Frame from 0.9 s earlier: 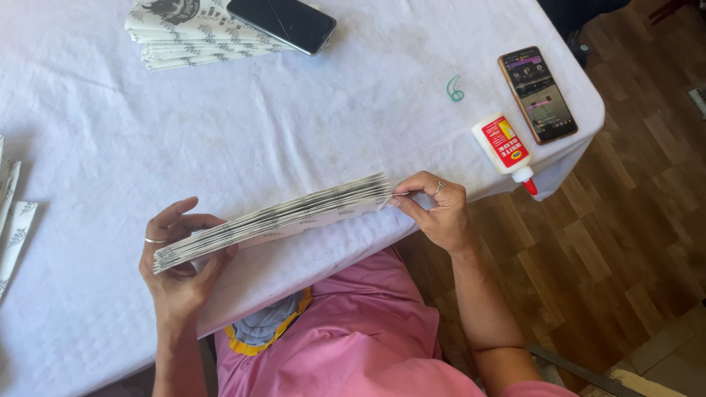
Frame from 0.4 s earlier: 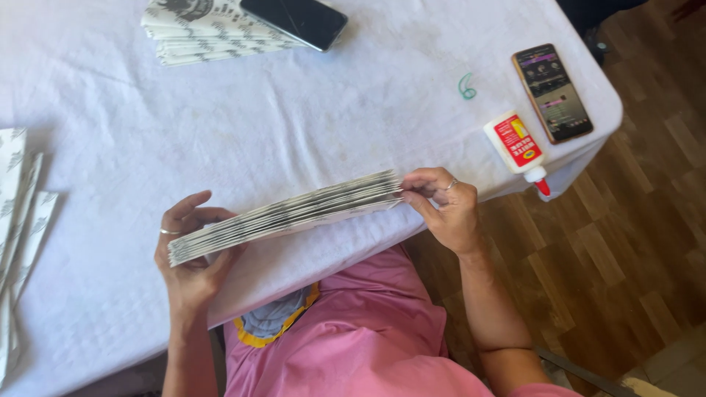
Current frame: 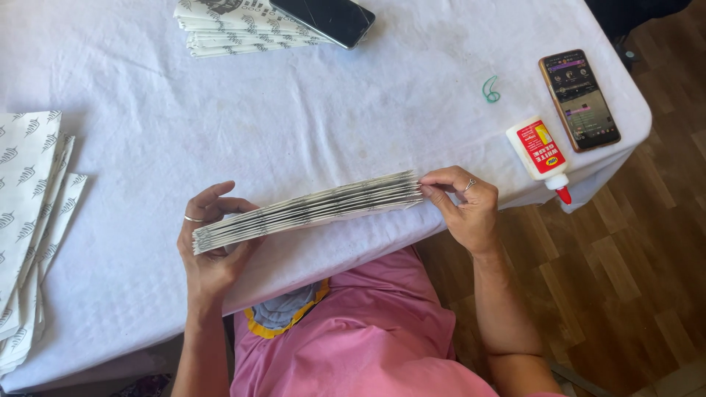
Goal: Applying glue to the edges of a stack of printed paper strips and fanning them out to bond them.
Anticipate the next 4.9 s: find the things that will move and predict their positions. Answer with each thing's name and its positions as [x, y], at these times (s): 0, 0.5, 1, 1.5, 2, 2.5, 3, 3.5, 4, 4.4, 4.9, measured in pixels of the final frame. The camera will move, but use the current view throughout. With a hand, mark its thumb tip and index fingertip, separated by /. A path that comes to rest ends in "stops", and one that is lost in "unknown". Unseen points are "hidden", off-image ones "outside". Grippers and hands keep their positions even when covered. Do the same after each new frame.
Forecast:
stack of folded printed paper strips: [309, 211] [308, 210] [307, 216] [303, 229] [261, 291] [248, 366] [265, 357] [339, 314] [326, 216] [315, 192] outside
left hand: [268, 232]/[230, 186] [264, 227]/[231, 188] [263, 237]/[226, 196] [258, 246]/[226, 215] [394, 324]/[368, 293] outside [373, 380]/[379, 364] [365, 336]/[359, 291] [252, 243]/[271, 224] [261, 194]/[271, 186] outside
right hand: [422, 184]/[421, 180] [399, 211]/[409, 160] [397, 206]/[397, 184] [399, 212]/[405, 206] [404, 283]/[439, 249] outside/[384, 386] [386, 360]/[380, 358] [407, 299]/[418, 285] [412, 152]/[421, 136] [388, 128]/[396, 117] [327, 50]/outside

